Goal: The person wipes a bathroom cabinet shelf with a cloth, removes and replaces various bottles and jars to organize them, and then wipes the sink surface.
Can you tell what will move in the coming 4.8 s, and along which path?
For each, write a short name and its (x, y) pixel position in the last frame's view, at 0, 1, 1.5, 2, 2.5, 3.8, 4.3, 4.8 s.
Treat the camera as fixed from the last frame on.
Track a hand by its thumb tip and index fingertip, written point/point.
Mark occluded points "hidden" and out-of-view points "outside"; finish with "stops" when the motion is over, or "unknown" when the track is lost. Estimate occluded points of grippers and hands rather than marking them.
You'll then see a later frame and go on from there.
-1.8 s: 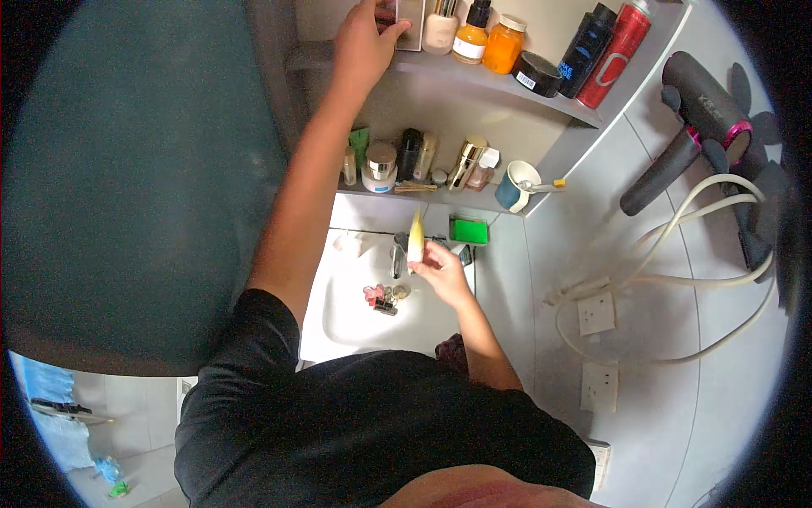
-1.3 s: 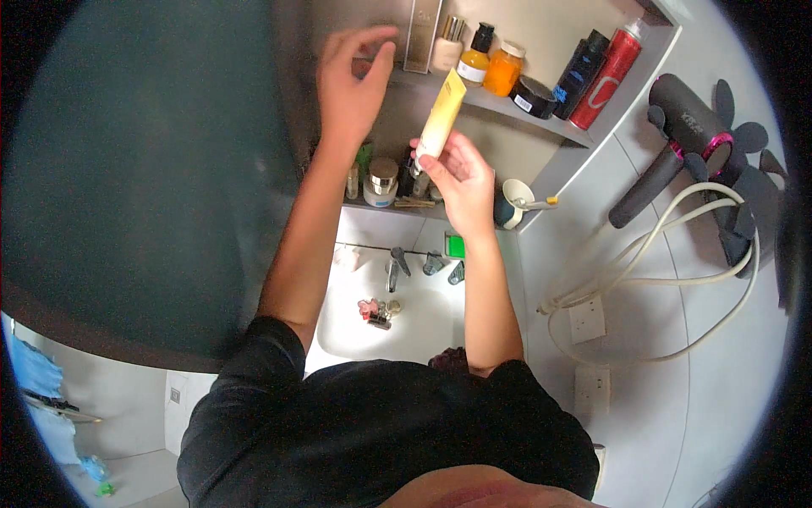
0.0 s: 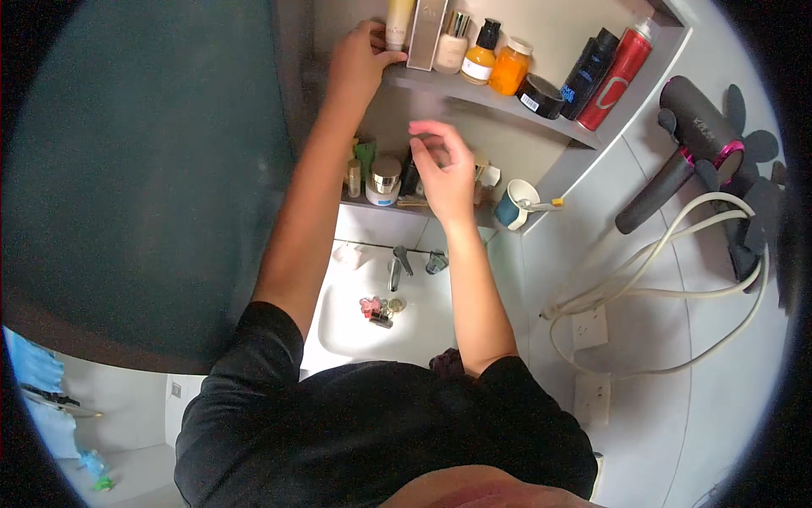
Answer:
bunch of dark lipsticks: (382, 320) (382, 320) (377, 325) (363, 338) (377, 257) (369, 29) hidden hidden
left hand: (403, 54)/(381, 32) (363, 359)/(358, 355) (372, 349)/(368, 352) (368, 345)/(358, 342) (385, 273)/(373, 254) (386, 48)/(348, 28) (359, 134)/(340, 106) (367, 353)/(365, 346)
right hand: (415, 144)/(415, 127) (402, 343)/(401, 334) (381, 339)/(378, 324) (372, 346)/(373, 332) (388, 280)/(392, 248) (407, 243)/(400, 233) (406, 252)/(399, 245) (397, 336)/(396, 332)

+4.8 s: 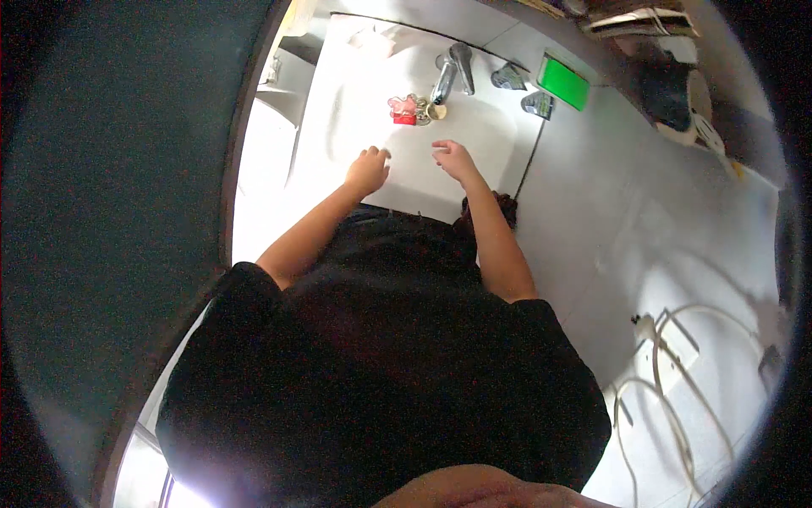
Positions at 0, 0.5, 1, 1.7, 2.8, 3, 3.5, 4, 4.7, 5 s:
pink perfume bottle: (406, 107) (400, 110) (385, 157) (367, 148) hidden hidden hidden hidden hidden hidden
left hand: (388, 167)/(387, 156) (374, 182)/(378, 172) (380, 151)/(382, 159) (371, 152)/(369, 140) unknown
right hand: (430, 149)/(431, 141) (401, 118)/(394, 104) (387, 163)/(378, 145) (437, 130)/(435, 122) unknown

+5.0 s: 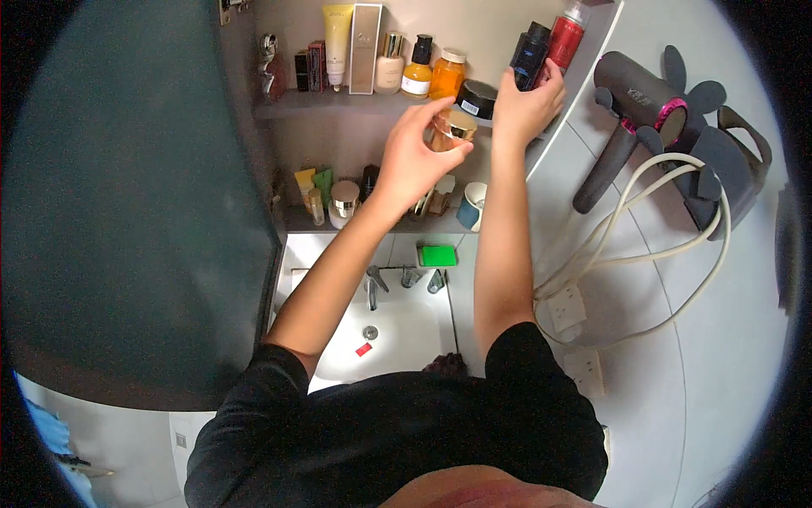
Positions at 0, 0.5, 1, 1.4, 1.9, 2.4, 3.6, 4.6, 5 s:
gold-lidded cream jar: (452, 131) (461, 120) (474, 122) (475, 113) (440, 104) (422, 96) (448, 90) stops
black bottle with blue lettering: (530, 58) (521, 56) (528, 48) (525, 53) (528, 56) (507, 79) stops
round black jar: (477, 99) (477, 99) (477, 99) (477, 99) (499, 104) (509, 109) stops
orange pill bottle: (448, 75) (448, 75) (448, 75) (448, 75) (448, 75) (448, 70) (475, 86) stops
small flat red packet: (363, 349) (363, 349) (363, 349) (363, 349) (363, 349) (363, 349) (363, 349) (365, 364) (378, 375)
left hand: (465, 149)/(450, 99) (478, 135)/(461, 93) (494, 139)/(476, 106) (493, 130)/(477, 99) (459, 119)/(440, 79) (442, 109)/(417, 70) (429, 182)/(424, 171) (344, 384)/(346, 378) (365, 376)/(368, 370)
right hand: (511, 71)/(547, 65) (507, 69)/(540, 57) (517, 53)/(557, 41) (509, 61)/(547, 48) (501, 86)/(534, 72) (454, 86)/(466, 66) (450, 199)/(450, 187) (372, 368)/(367, 366) (380, 385)/(375, 379)

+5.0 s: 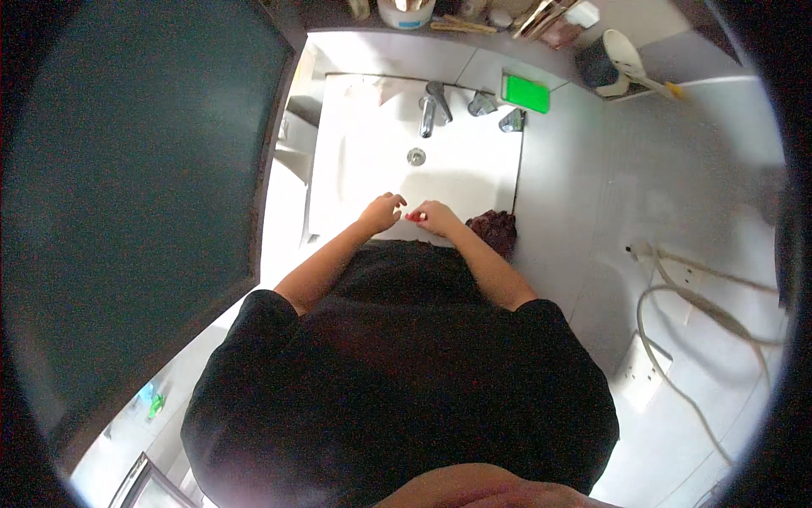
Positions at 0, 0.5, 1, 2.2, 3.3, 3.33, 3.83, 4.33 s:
small flat red packet: (414, 216) (426, 117) hidden hidden hidden hidden hidden hidden
maroon cleaning cloth: (494, 231) (494, 231) (494, 231) (476, 222) (323, 182) (320, 176) (328, 156) (341, 177)
left hand: (398, 212)/(402, 204) (415, 132)/(411, 112) (403, 109)/(382, 64) (360, 220)/(358, 207) (293, 229)/(290, 222) (293, 229)/(290, 222) (303, 216)/(305, 223) (303, 216)/(305, 223)
right hand: (413, 225)/(408, 216) (442, 130)/(441, 117) unknown

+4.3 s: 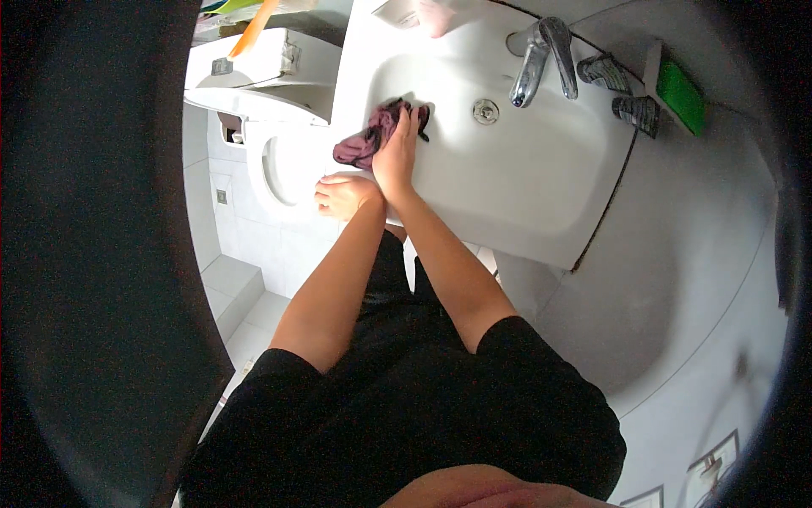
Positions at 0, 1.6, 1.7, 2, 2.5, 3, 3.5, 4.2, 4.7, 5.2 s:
maroon cleaning cloth: (381, 133) (504, 126) (504, 125) (501, 151) (446, 154) (445, 20) (439, 31) (433, 34) (460, 54) (460, 53)
pink tube: (434, 17) (434, 17) (434, 17) (434, 17) (399, 18) (355, 146) (345, 145) (348, 94) outside (390, 6)
white tube: (397, 14) (397, 14) (397, 14) (397, 14) (400, 2) (357, 128) (355, 125) (358, 71) outside outside
left hand: (326, 177)/(328, 185) (324, 177)/(320, 183) (323, 178)/(320, 183) (392, 112)/(335, 95) (436, 12)/(378, 2) (369, 128)/(338, 128) (366, 129)/(332, 128) (374, 81)/(333, 78) (438, 3)/outside (429, 19)/(407, 6)
right hand: (387, 133)/(406, 106) (510, 118)/(503, 106) (509, 118)/(502, 107) (490, 161)/(502, 141) (443, 166)/(452, 143) (404, 22)/(414, 3) (417, 32)/(425, 17) (411, 49)/(414, 32) (446, 80)/(453, 61) (449, 81)/(453, 64)

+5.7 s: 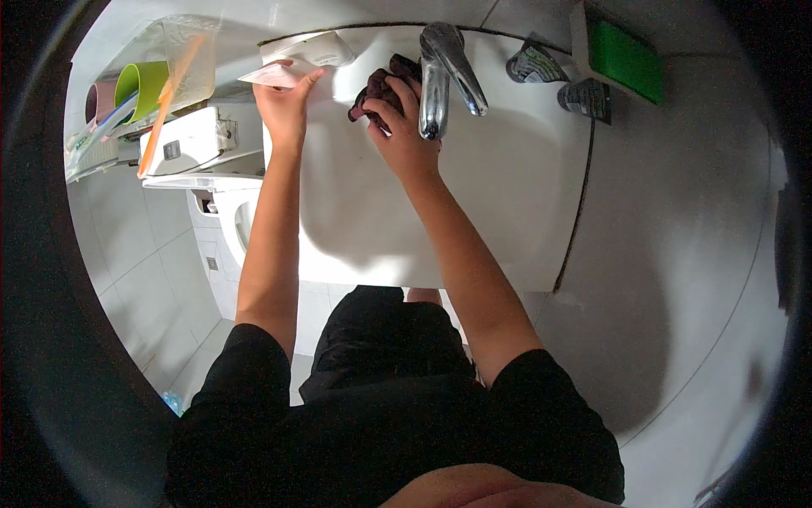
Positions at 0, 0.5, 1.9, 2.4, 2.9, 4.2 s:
maroon cleaning cloth: (384, 91) (410, 107) (469, 71) (554, 96) (533, 178) (460, 264)
pair of dark face wash tubes: (561, 81) (561, 81) (608, 195) (526, 116) (521, 64) (532, 70)
left hand: (323, 70)/(292, 65) (314, 87)/(260, 78) (588, 209)/(612, 169) (530, 141)/(506, 98) (530, 82)/(495, 43) (455, 280)/(464, 242)
right hand: (373, 126)/(370, 106) (410, 132)/(410, 112) (457, 75)/(462, 61) (566, 91)/(573, 78) (544, 193)/(552, 177) (484, 259)/(478, 246)

